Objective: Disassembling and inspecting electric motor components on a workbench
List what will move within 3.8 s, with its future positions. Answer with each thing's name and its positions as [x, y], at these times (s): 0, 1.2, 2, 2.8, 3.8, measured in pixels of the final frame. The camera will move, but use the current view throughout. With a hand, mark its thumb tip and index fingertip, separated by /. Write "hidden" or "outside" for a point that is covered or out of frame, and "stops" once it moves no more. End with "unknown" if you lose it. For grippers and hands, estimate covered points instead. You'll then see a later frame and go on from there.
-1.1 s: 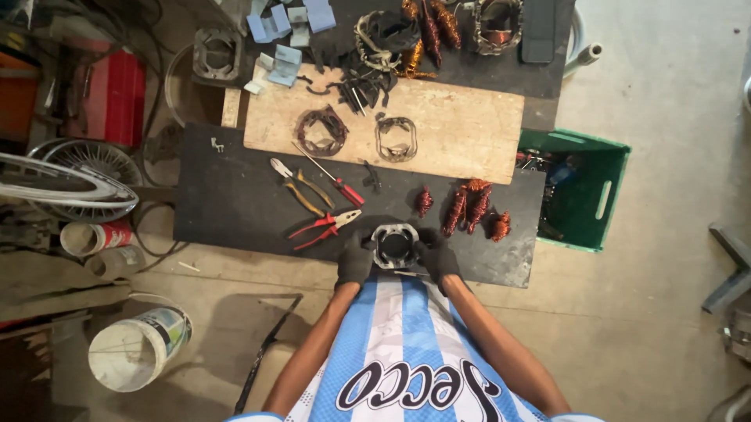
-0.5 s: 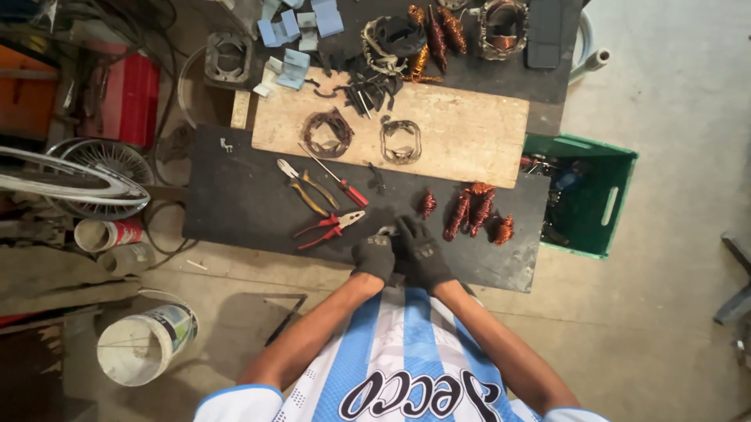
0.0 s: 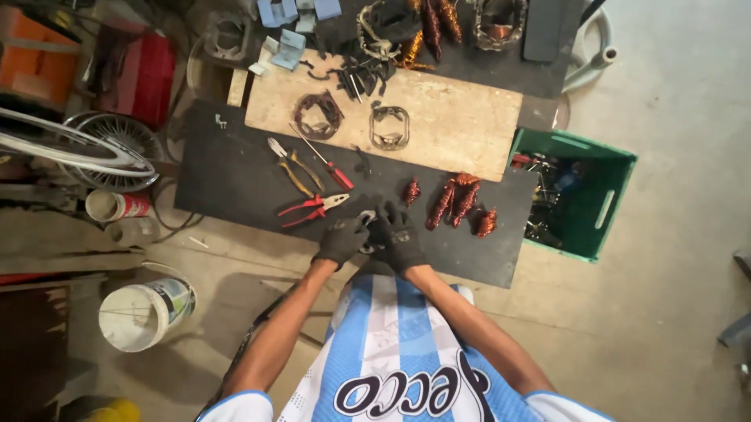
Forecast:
square metal stator core: [372, 231] [372, 230] [375, 227] [389, 227] [389, 226]
left hand: [366, 227]/[362, 231] [318, 191]/[324, 169] [382, 240]/[383, 199] [393, 258]/[390, 208] [395, 253]/[390, 202]
right hand: [371, 251]/[371, 204] [372, 241]/[392, 217] [377, 226]/[391, 231] [391, 234]/[407, 229] [405, 203]/[410, 228]

